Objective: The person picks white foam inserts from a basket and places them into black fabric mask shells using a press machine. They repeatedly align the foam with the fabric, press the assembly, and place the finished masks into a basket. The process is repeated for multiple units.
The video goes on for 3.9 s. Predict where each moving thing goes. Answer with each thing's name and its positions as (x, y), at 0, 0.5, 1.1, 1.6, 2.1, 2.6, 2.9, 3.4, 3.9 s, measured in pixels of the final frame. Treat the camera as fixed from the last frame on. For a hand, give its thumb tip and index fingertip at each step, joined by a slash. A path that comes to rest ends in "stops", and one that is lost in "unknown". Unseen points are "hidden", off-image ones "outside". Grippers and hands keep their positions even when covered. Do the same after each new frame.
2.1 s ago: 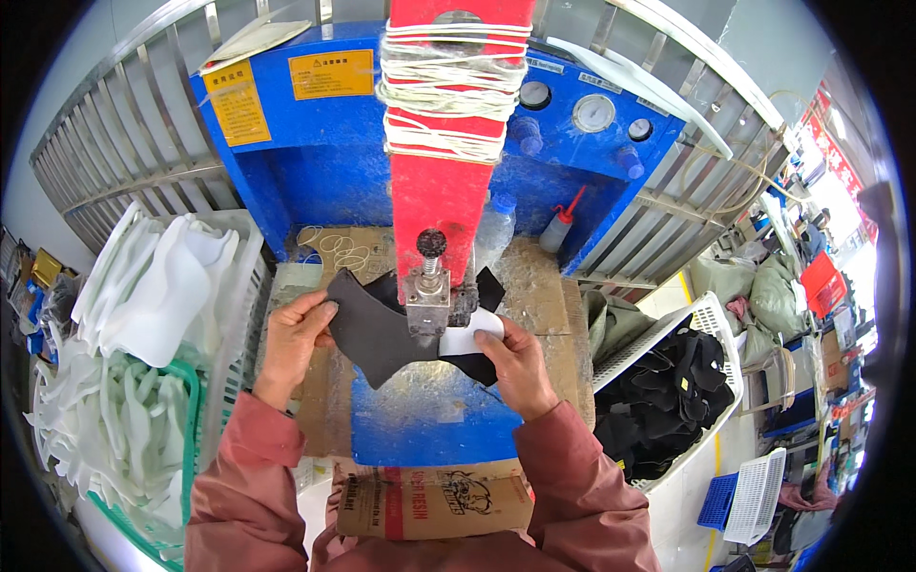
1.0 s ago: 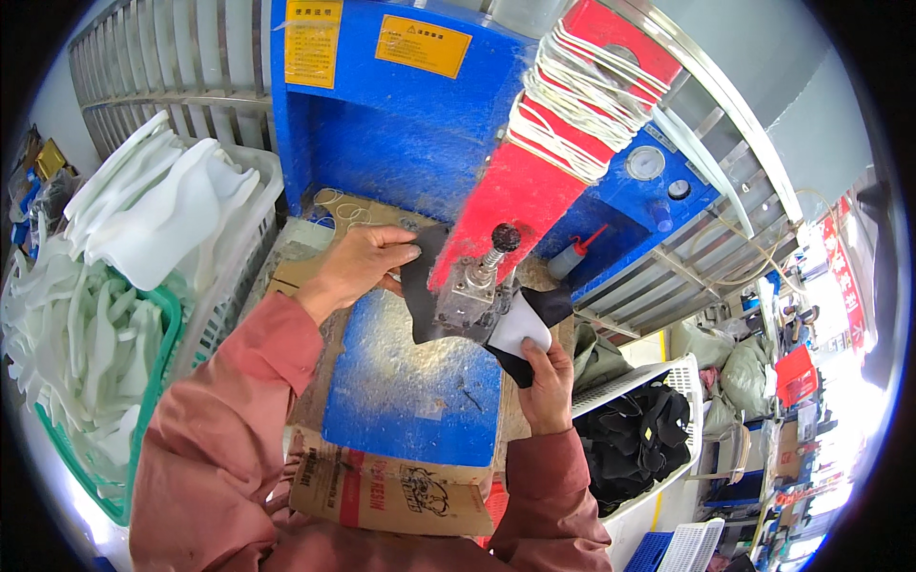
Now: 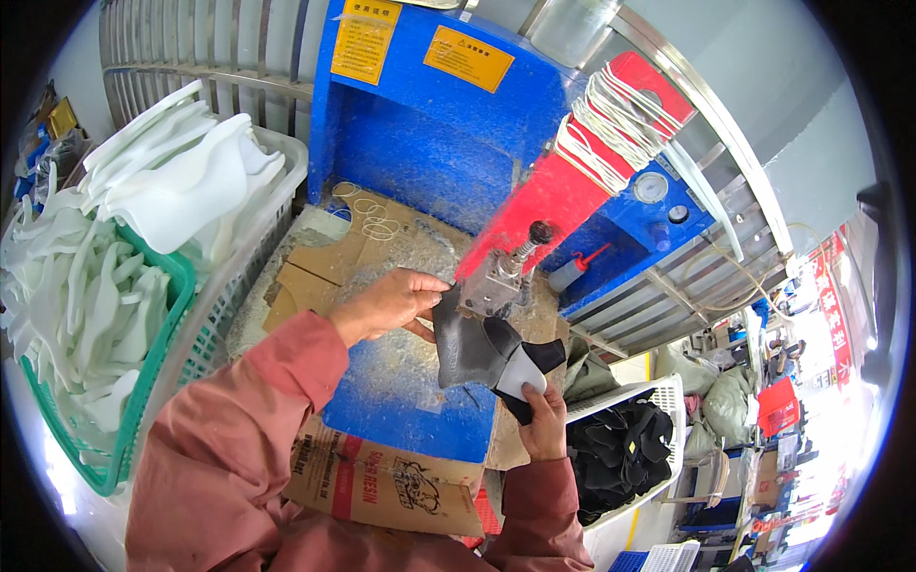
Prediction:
black and grey fabric shell with white insert: (491, 357) (485, 375) (469, 397) (496, 437) outside hidden hidden hidden hidden
black fabric shell with white insert and yellow tag: hidden hidden hidden hidden (553, 478) (553, 478) (554, 470) (569, 487) (503, 434)
left hand: (439, 294)/(454, 297) (430, 324)/(444, 321) (406, 354)/(419, 344) (428, 413)/(435, 384) (474, 463)/(480, 452) (478, 472)/(482, 465) (472, 474)/(477, 468) (494, 458)/(500, 461) (434, 448)/(451, 436)
right hand: (527, 387)/(522, 373) (522, 406)/(516, 391) (514, 425)/(507, 412) (538, 466)/(531, 459) outside (553, 508)/(561, 504) (540, 495)/(551, 491) (566, 505)/(572, 499) (509, 463)/(525, 447)

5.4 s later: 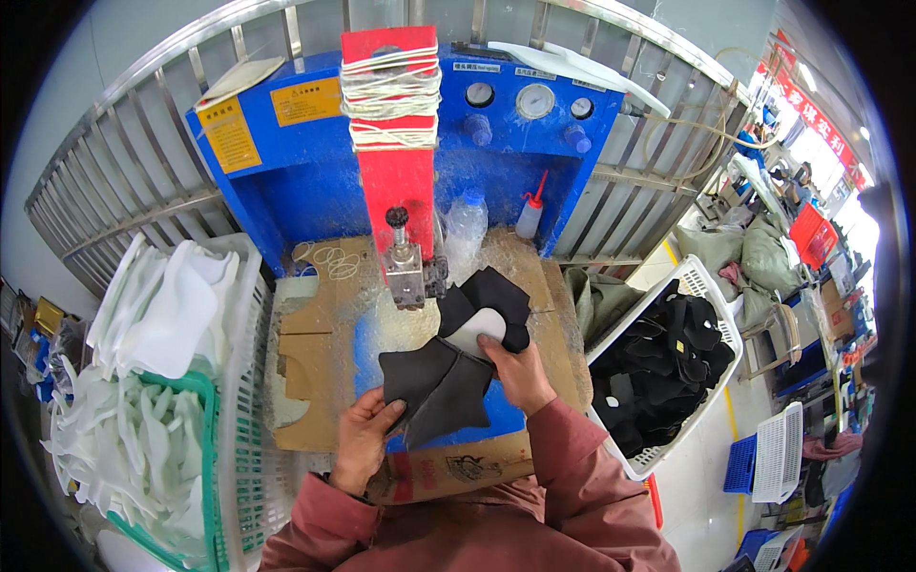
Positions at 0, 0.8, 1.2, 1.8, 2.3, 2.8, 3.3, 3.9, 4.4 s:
black fabric shell with white insert and yellow tag: (455, 357) (436, 336) (445, 329) (460, 318) (465, 315) (468, 306) (465, 287) (462, 296) (468, 287)
left hand: (401, 406)/(401, 383) (382, 397)/(385, 376) (397, 393)/(399, 368) (412, 388)/(416, 363) (423, 381)/(427, 357) (414, 369)/(422, 348) (401, 343)/(413, 327) (399, 351)/(410, 333) (403, 327)/(408, 328)
right hand: (483, 338)/(478, 333) (455, 304)/(451, 299) (465, 296)/(460, 287) (481, 288)/(477, 276) (492, 288)/(489, 273) (496, 281)/(492, 271) (499, 264)/(495, 255) (494, 277)/(491, 269) (501, 269)/(499, 261)

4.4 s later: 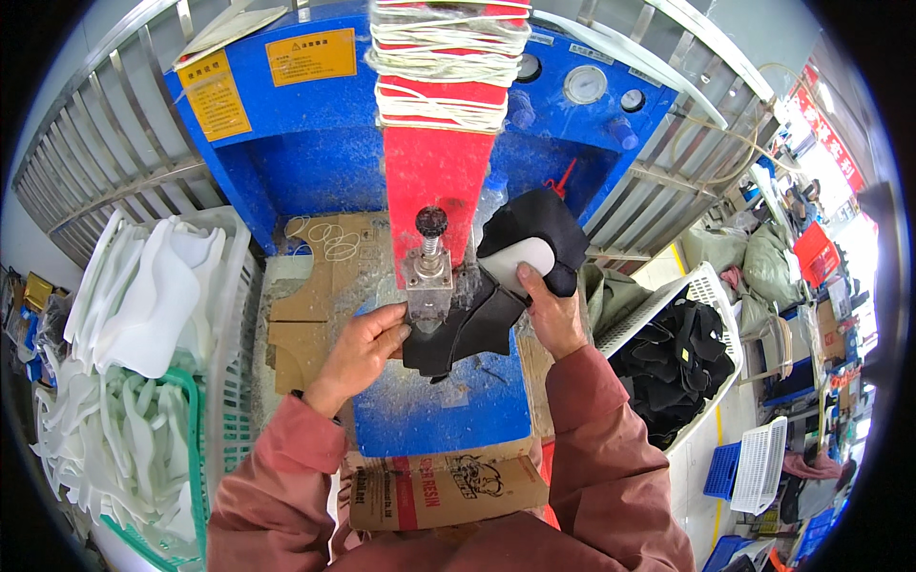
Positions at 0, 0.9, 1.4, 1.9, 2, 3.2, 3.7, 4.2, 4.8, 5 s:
black fabric shell with white insert and yellow tag: (490, 290) (492, 264) (464, 300) (440, 332) (440, 333) (426, 328) (424, 310) (450, 303) (477, 298) (481, 300)
left hand: (411, 329)/(416, 329) (406, 287)/(424, 281) (369, 309)/(379, 296) (356, 375)/(347, 357) (357, 375)/(346, 356) (334, 336)/(316, 295) (329, 303)/(316, 271) (356, 283)/(348, 254) (381, 273)/(377, 248) (387, 272)/(383, 247)
right hand: (524, 269)/(520, 257) (522, 236)/(519, 228) (491, 284)/(485, 279) (473, 320)/(475, 316) (472, 324)/(470, 317) (472, 342)/(470, 317) (467, 325)/(461, 304) (489, 325)/(483, 304) (510, 323)/(506, 301) (514, 322)/(510, 300)

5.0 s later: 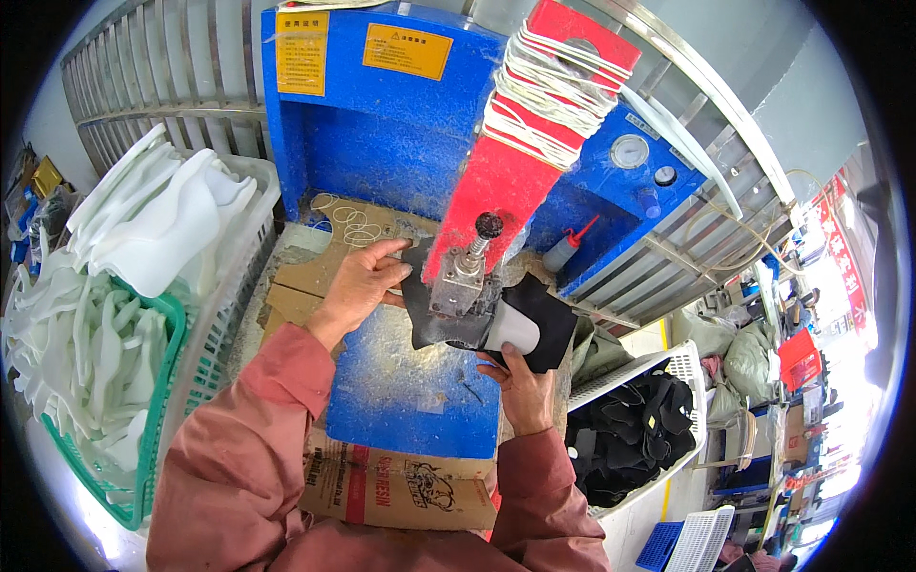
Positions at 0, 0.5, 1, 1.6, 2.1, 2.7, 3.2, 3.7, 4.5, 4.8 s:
black fabric shell with white insert and yellow tag: (484, 317) (493, 326) (495, 344) (491, 369) (491, 383) (470, 395) (453, 392) (446, 390) (419, 406) (423, 396)
left hand: (406, 268)/(406, 245) (418, 269)/(420, 248) (417, 295)/(423, 274) (415, 332)/(423, 304) (414, 354)/(423, 322) (380, 374)/(384, 336) (370, 368)/(374, 335) (378, 396)/(362, 346) (403, 465)/(387, 408) (412, 464)/(408, 415)
right hand: (509, 346)/(509, 326) (515, 350)/(516, 330) (514, 371)/(515, 354) (513, 397)/(515, 375) (516, 408)/(521, 386) (507, 414)/(500, 403) (486, 416)/(481, 410) (473, 421)/(467, 409) (439, 436)/(426, 424) (439, 434)/(425, 419)

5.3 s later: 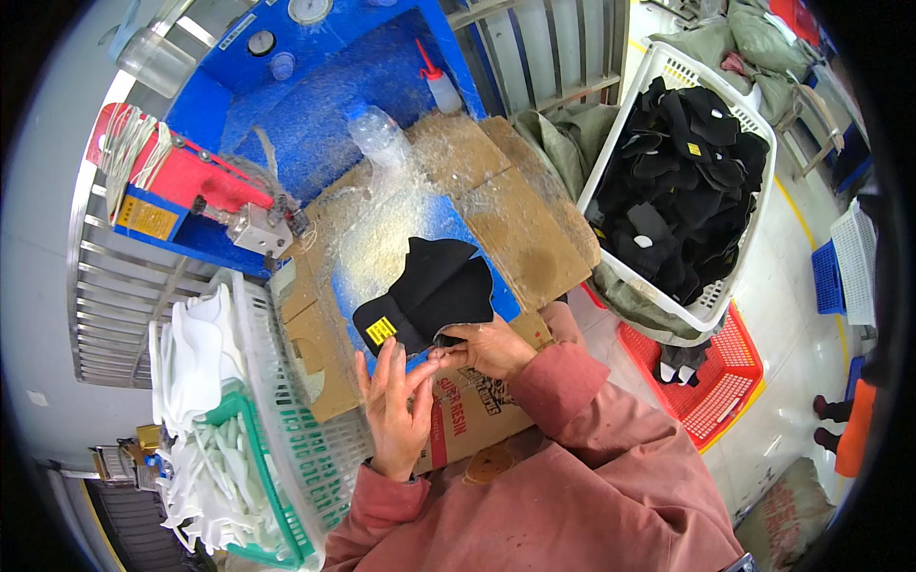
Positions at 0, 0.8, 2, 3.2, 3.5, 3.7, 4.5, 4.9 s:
black fabric shell with white insert and yellow tag: (426, 297) (440, 292) (719, 373) (718, 372) (712, 382) (712, 382) hidden hidden
black and grey fabric shell with white insert: hidden hidden hidden hidden (688, 189) (688, 189) (675, 204) (630, 314)
left hand: (424, 379)/(399, 345) (440, 377)/(410, 338) (497, 390)/(495, 348) (539, 384)/(541, 351) (528, 386)/(529, 352) (524, 387)/(525, 353) (535, 375)/(537, 346) (540, 362)/(522, 301)
right hand: (443, 333)/(432, 326) (463, 324)/(458, 311) (736, 359)/(741, 354) (723, 388)/(729, 381) (721, 334)/(721, 321) (712, 288)/(712, 278) (673, 232)/(673, 233) (672, 317)/(662, 325)

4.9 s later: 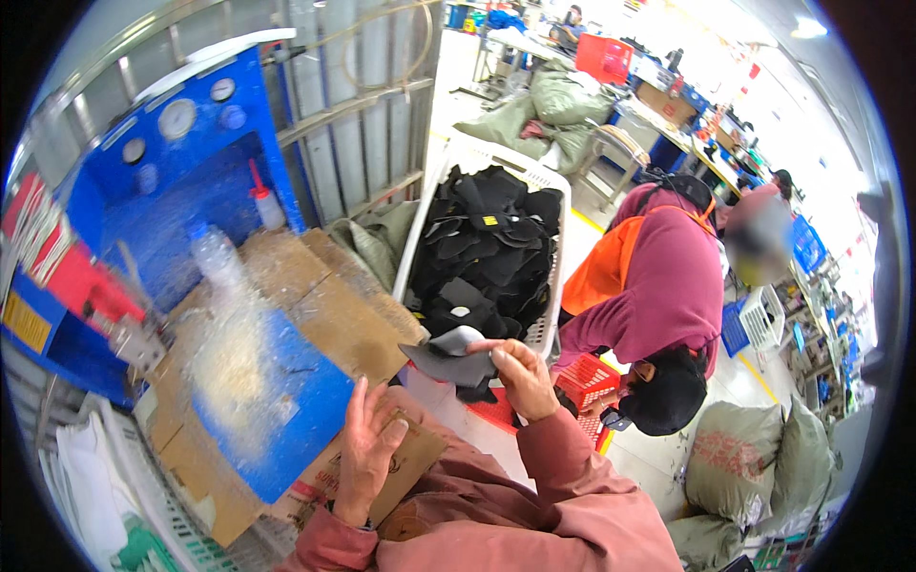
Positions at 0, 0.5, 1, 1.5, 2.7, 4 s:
black and grey fabric shell with white insert: (455, 360) (397, 445) (340, 395) (343, 408) (220, 394) (209, 370)
left hand: (397, 424)/(365, 382) (369, 431)/(343, 387) (294, 406)/(287, 385) (311, 405)/(301, 359) (241, 462)/(214, 438) (247, 449)/(220, 419)
right hand: (496, 354)/(490, 363) (440, 451)/(439, 446) (437, 384)/(429, 372) (355, 407)/(339, 353) (234, 346)/(247, 349) (209, 321)/(230, 324)

